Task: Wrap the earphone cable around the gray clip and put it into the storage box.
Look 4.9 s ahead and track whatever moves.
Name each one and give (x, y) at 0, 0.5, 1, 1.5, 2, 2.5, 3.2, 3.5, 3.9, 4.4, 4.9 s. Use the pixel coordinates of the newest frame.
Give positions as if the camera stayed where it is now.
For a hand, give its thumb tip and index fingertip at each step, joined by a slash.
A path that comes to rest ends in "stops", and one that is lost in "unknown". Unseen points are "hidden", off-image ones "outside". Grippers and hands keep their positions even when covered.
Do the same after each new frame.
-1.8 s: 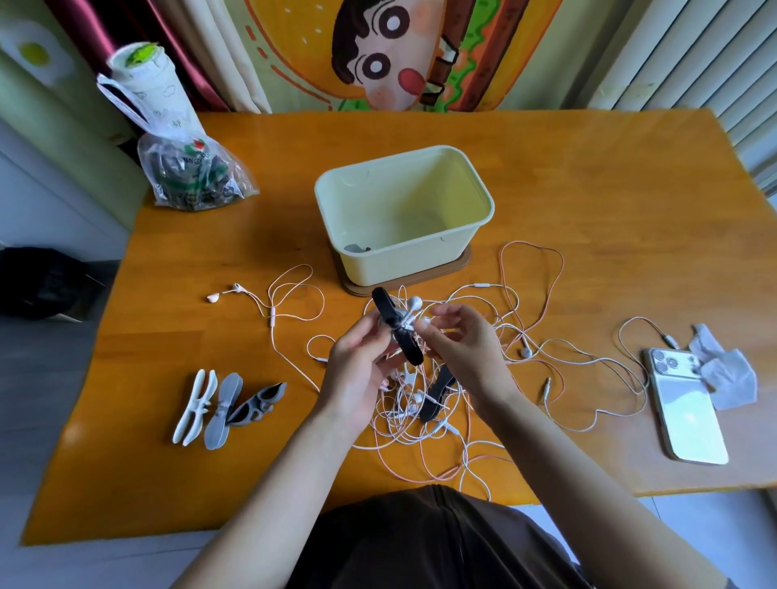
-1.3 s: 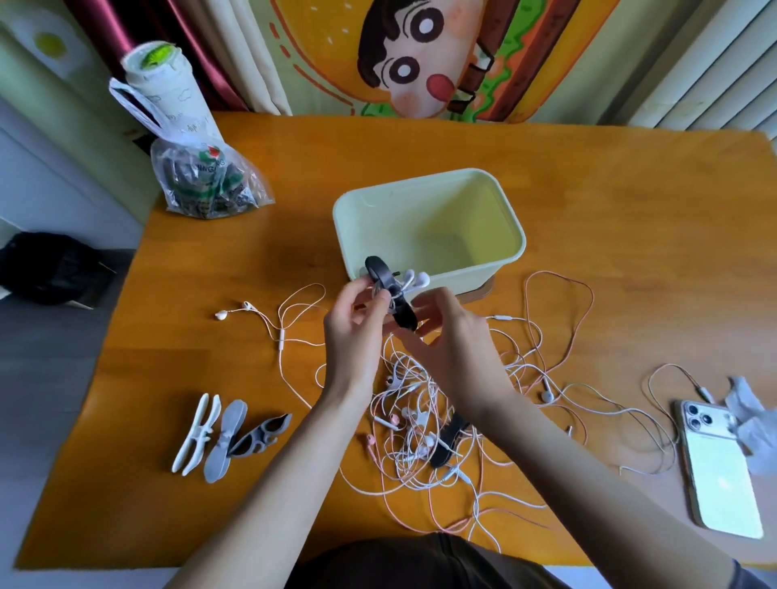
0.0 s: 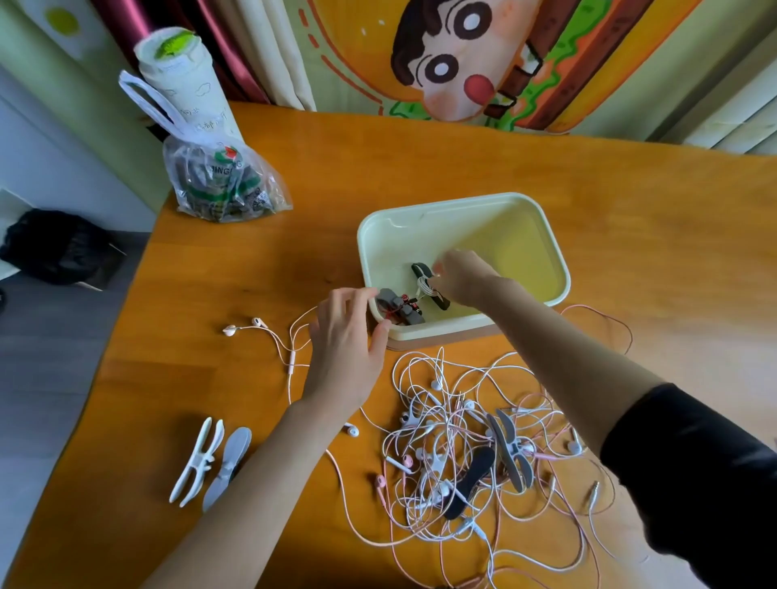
white wired earphones: (435, 425) (419, 406) (426, 400) (451, 315) (465, 312) (471, 311) (473, 370) (516, 327) (582, 261) (498, 305) (488, 297)
left hand: (384, 320)/(378, 297) (413, 437)/(414, 423) (411, 422)/(415, 433) (433, 384)/(442, 393) (506, 426)/(487, 405) (521, 436)/(512, 461) (510, 459)/(525, 471) (468, 422)/(478, 453) (516, 390)/(527, 421) (551, 398)/(559, 433) (493, 397)/(529, 412)
right hand: (438, 277)/(445, 289) (431, 415)/(418, 379) (455, 429)/(450, 421) (525, 351)/(515, 357) (517, 354)/(510, 359) (505, 390)/(519, 331) (522, 467)/(521, 372) (692, 400)/(643, 366) outside (551, 418)/(532, 407) (541, 416)/(527, 416)

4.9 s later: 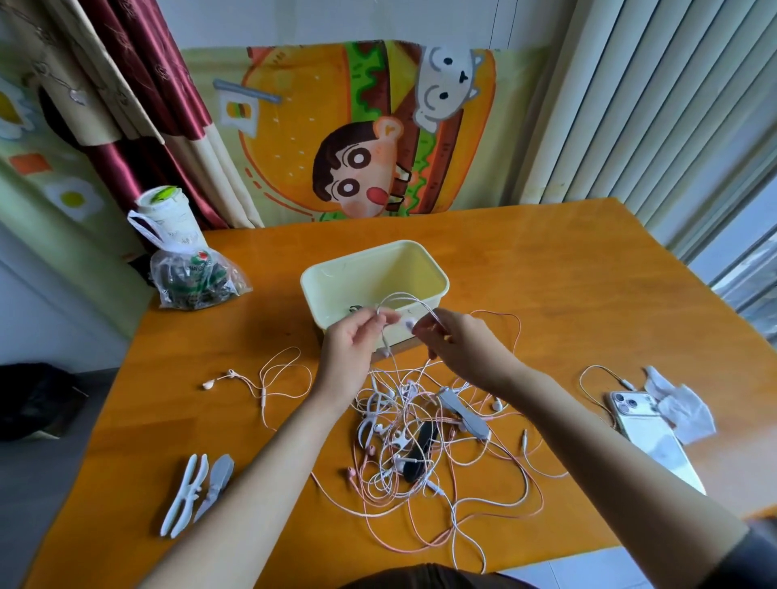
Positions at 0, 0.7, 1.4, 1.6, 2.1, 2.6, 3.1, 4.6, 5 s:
white wired earphones: (404, 310) (389, 327) (389, 339) (382, 358) (398, 372) (398, 368) (402, 328) (407, 354) (411, 368)
left hand: (382, 316)/(402, 317) (369, 303)/(388, 298) (336, 328)/(356, 329) (312, 364)/(326, 367) (396, 357)/(414, 357) (323, 369)/(338, 379) (410, 326)/(421, 309) (406, 355)/(414, 371) (350, 355)/(361, 367)
right hand: (416, 326)/(413, 334) (383, 352)/(387, 359) (420, 353)/(424, 349) (434, 347)/(441, 356) (391, 370)/(393, 374) (462, 351)/(474, 367) (398, 318)/(411, 331) (411, 351)/(415, 367) (474, 381)/(476, 391)

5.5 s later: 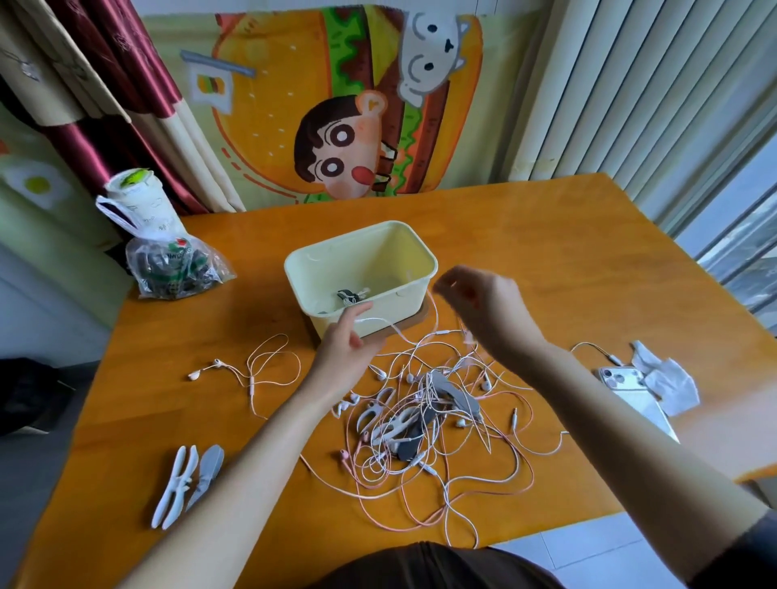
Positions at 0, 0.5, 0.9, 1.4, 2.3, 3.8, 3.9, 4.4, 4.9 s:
gray cable clip: (375, 409) (375, 409) (375, 409) (375, 409) (375, 409) (375, 409) (375, 409) (372, 412) (373, 383)
white wired earphones: (407, 336) (407, 337) (438, 335) (424, 362) (428, 366) (404, 381) (415, 382) (417, 386) (407, 367)
left hand: (384, 332)/(376, 297) (350, 327)/(367, 343) (380, 338)/(384, 327) (420, 356)/(421, 350) (381, 382)/(381, 362) (375, 387)/(371, 382) (365, 412)/(358, 405) (367, 428)/(357, 414) (369, 392)/(372, 389)
right hand: (435, 284)/(433, 289) (461, 338)/(453, 350) (523, 303)/(518, 302) (443, 358)/(431, 366) (491, 340)/(483, 352) (423, 373)/(421, 384) (426, 374)/(427, 388) (428, 382)/(427, 398) (420, 353)/(416, 366)

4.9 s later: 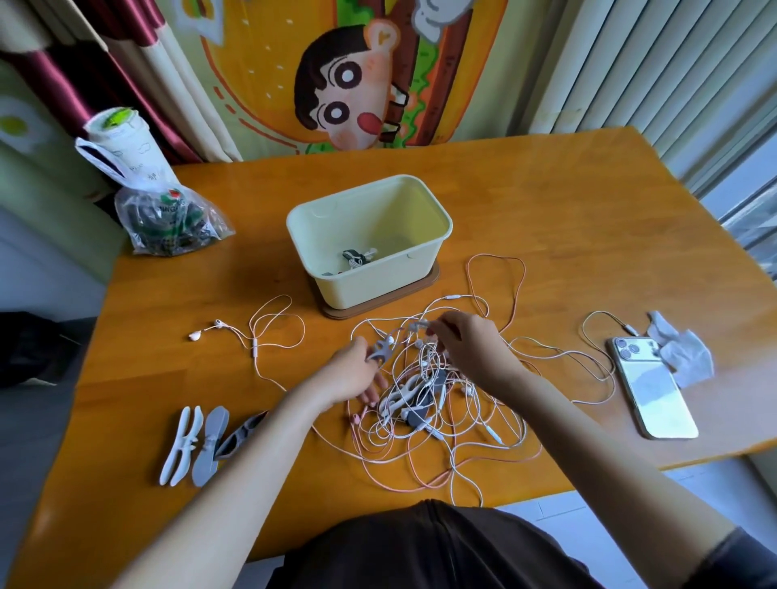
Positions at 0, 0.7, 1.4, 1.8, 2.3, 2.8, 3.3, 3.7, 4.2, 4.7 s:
gray cable clip: (382, 350) (408, 325) (408, 323) (407, 322) (406, 315) (418, 317) (418, 310) (416, 318) (406, 330) (413, 314)
white wired earphones: (419, 334) (408, 327) (404, 321) (405, 322) (408, 316) (408, 316) (407, 313) (412, 318) (409, 330) (413, 326)
left hand: (378, 358)/(381, 355) (411, 329)/(406, 324) (404, 313)/(412, 315) (399, 313)/(409, 312) (400, 308)/(407, 308) (402, 311)/(403, 308) (402, 309)/(390, 303) (413, 321)/(419, 312) (419, 334)/(389, 317) (409, 326)/(409, 302)
right hand: (433, 320)/(428, 334) (413, 315)/(419, 324) (412, 319)/(414, 328) (413, 316)/(417, 324) (416, 312)/(417, 317) (418, 306)/(428, 314) (413, 304)/(426, 316) (418, 312)/(427, 320) (416, 317)/(417, 313) (417, 323)/(422, 318)

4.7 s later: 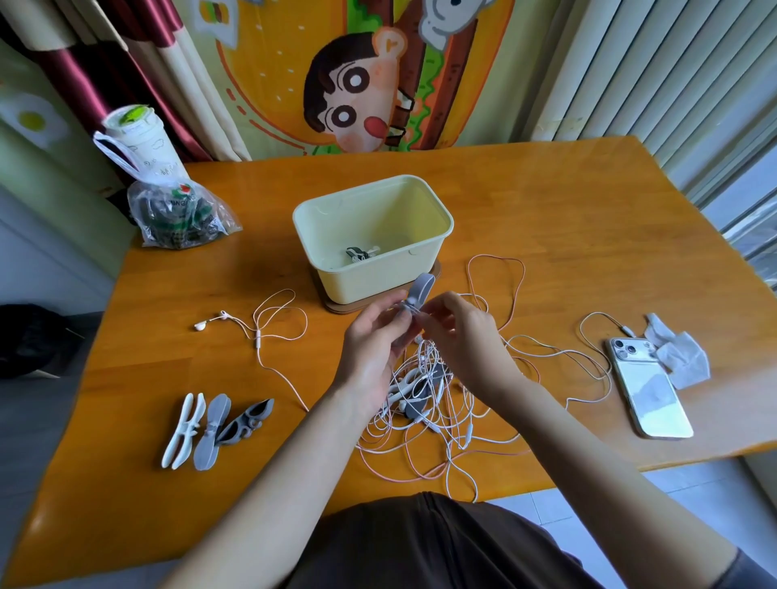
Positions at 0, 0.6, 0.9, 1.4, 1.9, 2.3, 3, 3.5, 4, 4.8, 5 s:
gray cable clip: (413, 304) (411, 311) (412, 322) (401, 326) (427, 329) (407, 305) (383, 299) (403, 329) (427, 336) (399, 295) (390, 302)
white wired earphones: (413, 316) (417, 319) (417, 331) (414, 340) (431, 334) (417, 334) (401, 337) (420, 328) (436, 325) (418, 327) (406, 331)
left hand: (409, 315)/(409, 293) (397, 313)/(412, 294) (405, 318)/(417, 321) (401, 329)/(398, 322) (426, 337)/(430, 326) (406, 306)/(411, 293) (376, 295)/(385, 287) (402, 336)/(400, 328) (422, 344)/(423, 334) (394, 299)/(400, 285) (389, 301)/(388, 293)
right hand: (416, 312)/(422, 308) (429, 307)/(426, 327) (426, 319)/(419, 327) (423, 326)/(424, 325) (441, 308)/(441, 308) (421, 322)/(418, 337) (406, 337)/(401, 355) (434, 317)/(427, 323) (447, 298)/(442, 301) (419, 325)/(413, 346) (416, 332)/(409, 351)

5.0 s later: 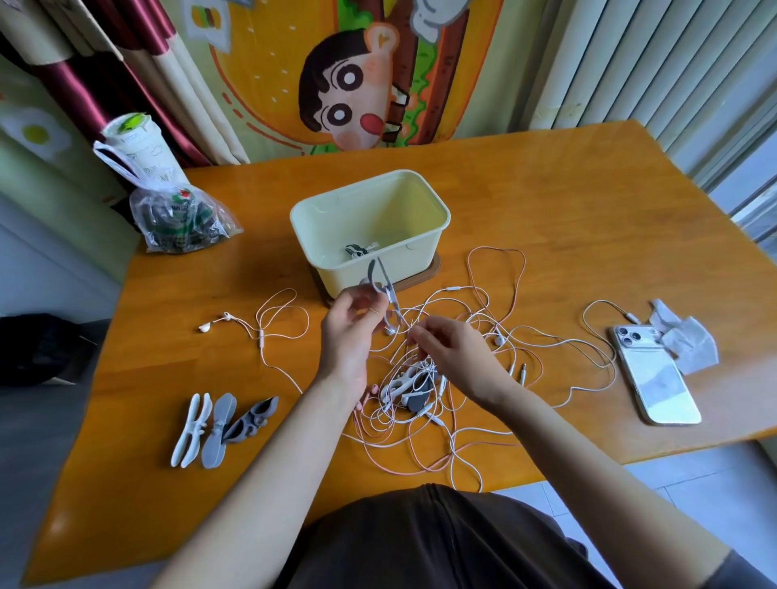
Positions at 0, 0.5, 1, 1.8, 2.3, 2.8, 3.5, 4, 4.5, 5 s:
gray cable clip: (386, 296) (417, 327) (438, 348) (399, 295) (399, 310) (385, 305) (387, 296) (403, 303) (422, 330) (406, 346)
white wired earphones: (403, 324) (430, 327) (442, 339) (418, 319) (408, 334) (409, 327) (418, 333) (412, 328) (428, 337) (419, 338)
left hand: (385, 295)/(383, 288) (413, 337)/(412, 325) (431, 367)/(433, 349) (394, 296)/(396, 291) (398, 313)/(395, 300) (381, 305)/(385, 298) (373, 295)/(393, 287) (399, 304)/(399, 295) (412, 336)/(415, 322) (406, 342)/(413, 334)
right hand: (412, 325)/(407, 344) (442, 308)/(435, 311) (445, 323)/(445, 322) (422, 323)/(418, 340) (412, 341)/(417, 374) (425, 327)/(420, 358) (429, 333)/(436, 357) (422, 328)/(425, 363) (435, 329)/(430, 320) (435, 325)/(432, 326)

